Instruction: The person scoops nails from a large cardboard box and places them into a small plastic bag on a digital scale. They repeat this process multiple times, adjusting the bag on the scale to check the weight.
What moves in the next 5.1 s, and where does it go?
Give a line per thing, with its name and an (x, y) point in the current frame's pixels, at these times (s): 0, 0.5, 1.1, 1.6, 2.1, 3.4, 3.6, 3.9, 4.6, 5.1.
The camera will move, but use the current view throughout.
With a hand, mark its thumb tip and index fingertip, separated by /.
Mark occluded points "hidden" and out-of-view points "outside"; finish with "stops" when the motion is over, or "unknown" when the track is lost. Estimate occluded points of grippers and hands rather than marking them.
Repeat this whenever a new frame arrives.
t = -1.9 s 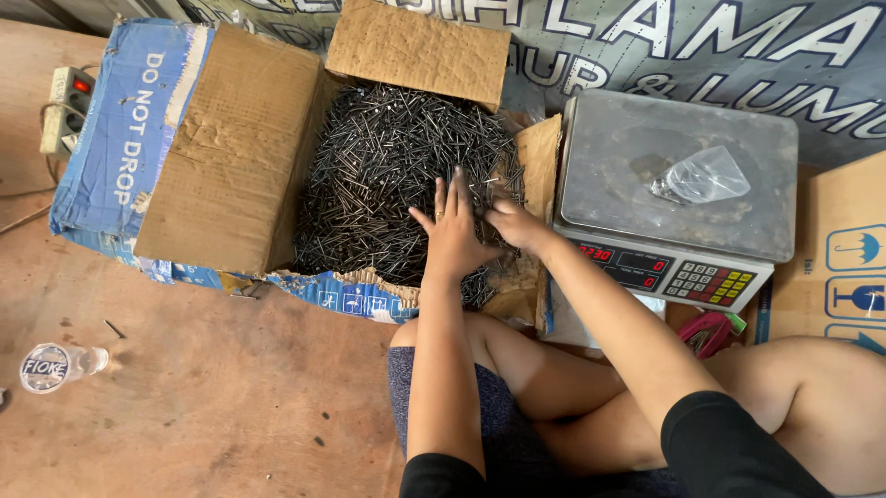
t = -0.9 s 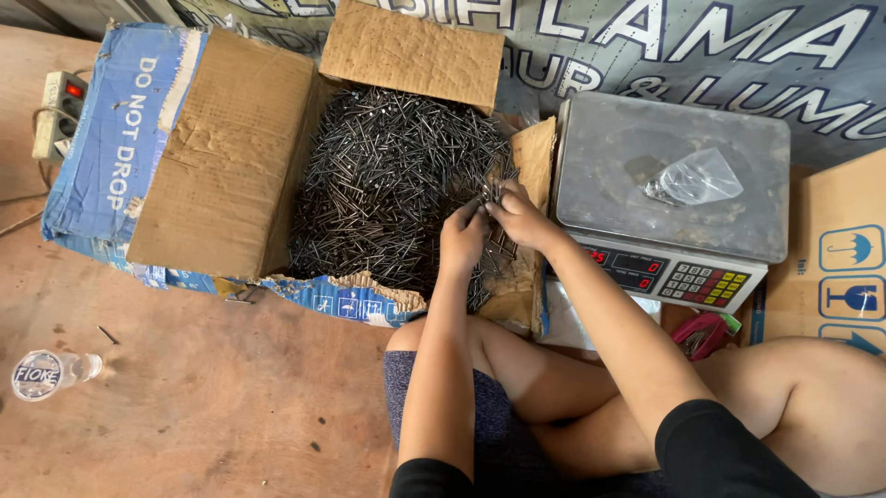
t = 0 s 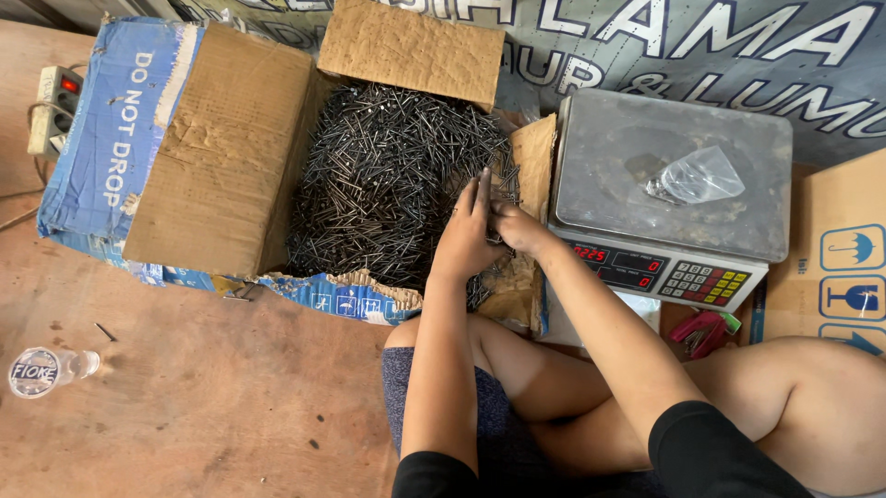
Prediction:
left hand: (506, 252)/(490, 168) (500, 247)/(494, 174) (522, 265)/(496, 184) (503, 256)/(498, 185) (511, 259)/(494, 196) (506, 260)/(500, 193) (501, 256)/(496, 197) (504, 252)/(495, 204) (510, 259)/(495, 209) (499, 252)/(501, 207)
right hand: (471, 232)/(468, 224) (472, 244)/(459, 231) (476, 220)/(467, 203) (475, 212)/(465, 214) (477, 217)/(467, 214) (483, 218)/(469, 222) (485, 217)/(470, 220) (480, 224)/(475, 225) (482, 225)/(476, 218) (484, 230)/(473, 218)

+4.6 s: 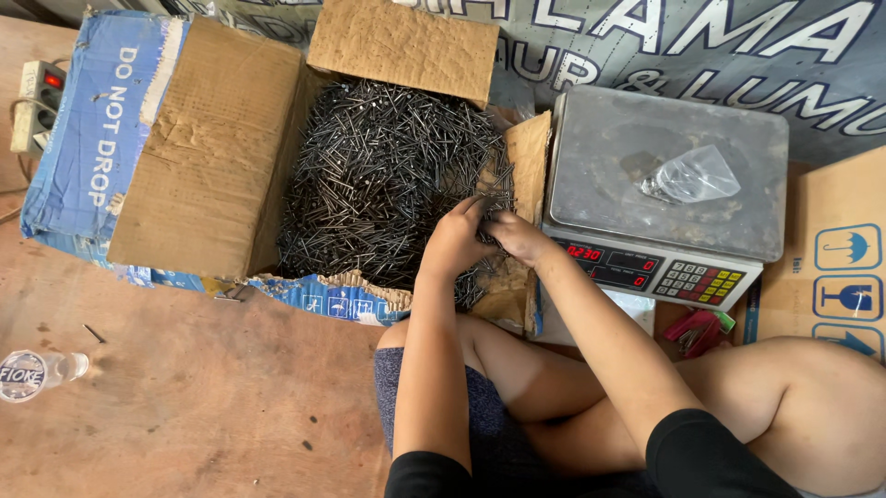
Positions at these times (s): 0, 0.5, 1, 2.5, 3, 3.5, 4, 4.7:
small clear plastic bag: (692, 176) (692, 176) (692, 176) (692, 176) (692, 176) (697, 163) (669, 180) (661, 183)
handful of dark nails: (487, 224) (489, 224) (485, 221) (492, 222) (653, 196) (707, 158) (699, 174) (694, 171)
left hand: (506, 258)/(491, 208) (495, 251)/(496, 206) (491, 250)/(490, 207) (483, 228)/(480, 191) (581, 253)/(585, 205) (704, 190)/(711, 173) (688, 187)/(687, 179) (668, 186)/(668, 180)
right hand: (478, 224)/(471, 216) (480, 229)/(469, 216) (469, 241)/(464, 237) (476, 235)/(478, 246) (637, 222)/(658, 216) (687, 162)/(698, 170) (698, 189)/(698, 183) (706, 200)/(701, 178)

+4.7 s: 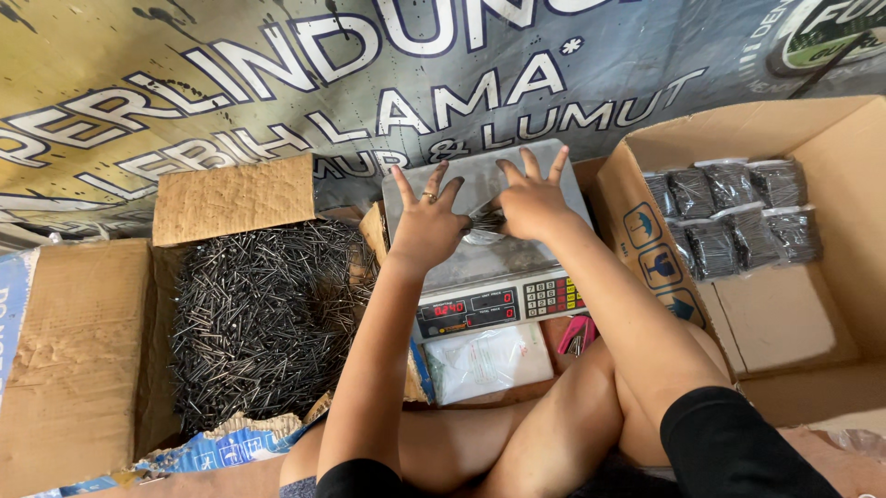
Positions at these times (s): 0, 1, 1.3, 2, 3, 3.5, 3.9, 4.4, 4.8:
left hand: (468, 238)/(469, 233) (467, 237)/(464, 228) (471, 232)/(469, 224) (459, 233)/(464, 227) (451, 230)/(459, 230) (447, 227)/(455, 229) (446, 229)/(455, 229) (459, 225)/(463, 225) (465, 228)/(461, 224)
right hand: (508, 235)/(500, 218) (508, 229)/(502, 218) (519, 225)/(508, 215) (504, 232)/(505, 216) (495, 233)/(499, 221) (486, 232)/(488, 220) (486, 229)/(494, 220) (506, 226)/(507, 216) (505, 223)/(507, 211)

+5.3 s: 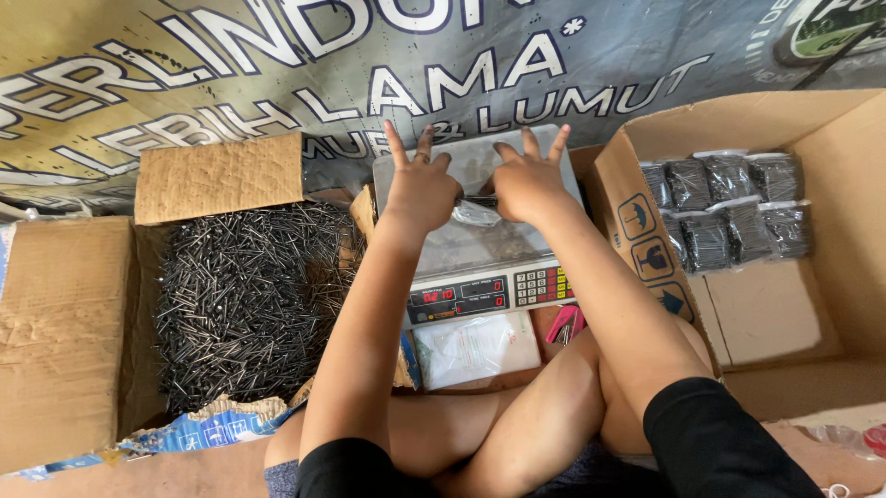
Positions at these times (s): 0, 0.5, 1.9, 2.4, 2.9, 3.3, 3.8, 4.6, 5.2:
left hand: (451, 204)/(455, 206) (456, 222)/(461, 210) (384, 374)/(327, 328) (389, 368)/(331, 320) (347, 355)/(275, 310) (310, 330)/(245, 306) (291, 309)/(218, 297) stops
right hand: (509, 207)/(500, 201) (498, 212)/(491, 203) (578, 289)/(581, 254) (578, 302)/(582, 263) (521, 332)/(509, 301) (367, 357)/(350, 309) (334, 366)/(308, 292) (339, 372)/(307, 320) (328, 364)/(326, 346)

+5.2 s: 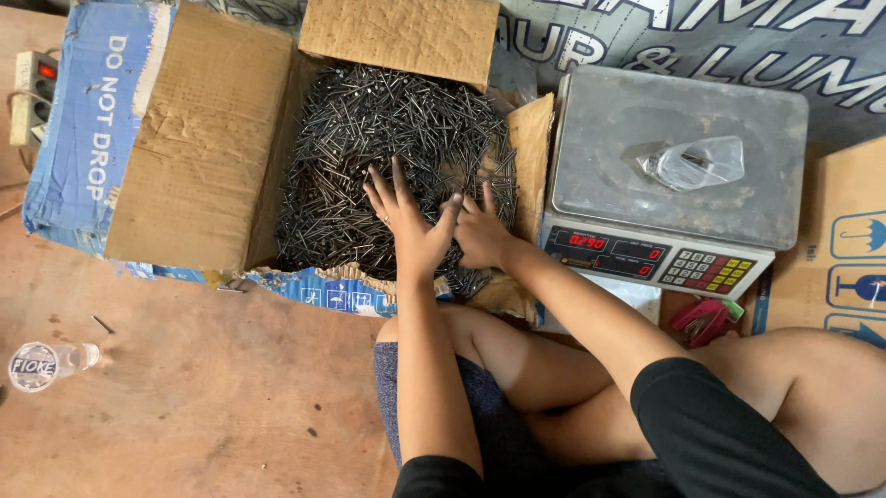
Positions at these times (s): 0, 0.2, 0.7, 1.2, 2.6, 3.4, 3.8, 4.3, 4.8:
left hand: (470, 197)/(391, 152) (470, 196)/(391, 152) (475, 203)/(400, 155) (477, 205)/(402, 155) (476, 207)/(412, 160) (486, 211)/(484, 177) (484, 206)/(473, 176) (462, 208)/(459, 182) (464, 225)/(459, 197)
right hand: (451, 267)/(451, 249) (471, 263)/(466, 239) (510, 251)/(472, 220) (492, 239)/(475, 231) (474, 243)/(474, 232) (465, 223)/(466, 200) (463, 218)/(471, 207) (459, 213)/(463, 193) (457, 228)/(466, 211)

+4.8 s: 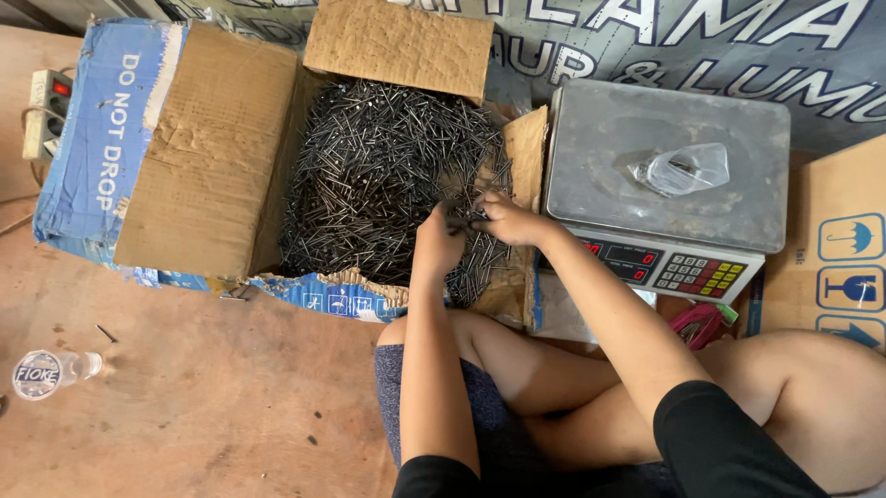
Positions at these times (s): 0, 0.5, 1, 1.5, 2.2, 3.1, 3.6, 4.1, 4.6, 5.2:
handful of dark nails: (468, 214) (468, 215) (478, 206) (481, 212) (509, 181) (472, 196) (463, 201) (458, 201) (474, 203) (651, 174)
left hand: (464, 233)/(459, 207) (468, 232)/(466, 207) (473, 232)/(467, 185) (509, 255)/(465, 177) (472, 219)/(471, 217) (465, 209)/(460, 205) (476, 204)/(463, 183) (464, 208)/(458, 192) (467, 200)/(454, 177) (582, 252)/(582, 181)
right hand: (457, 237)/(466, 220) (471, 230)/(467, 215) (460, 213)/(469, 198) (466, 212)/(466, 203) (499, 161)/(496, 163) (450, 202)/(454, 186) (463, 216)/(451, 197) (447, 221)/(459, 215) (456, 219)/(474, 211) (633, 199)/(648, 185)

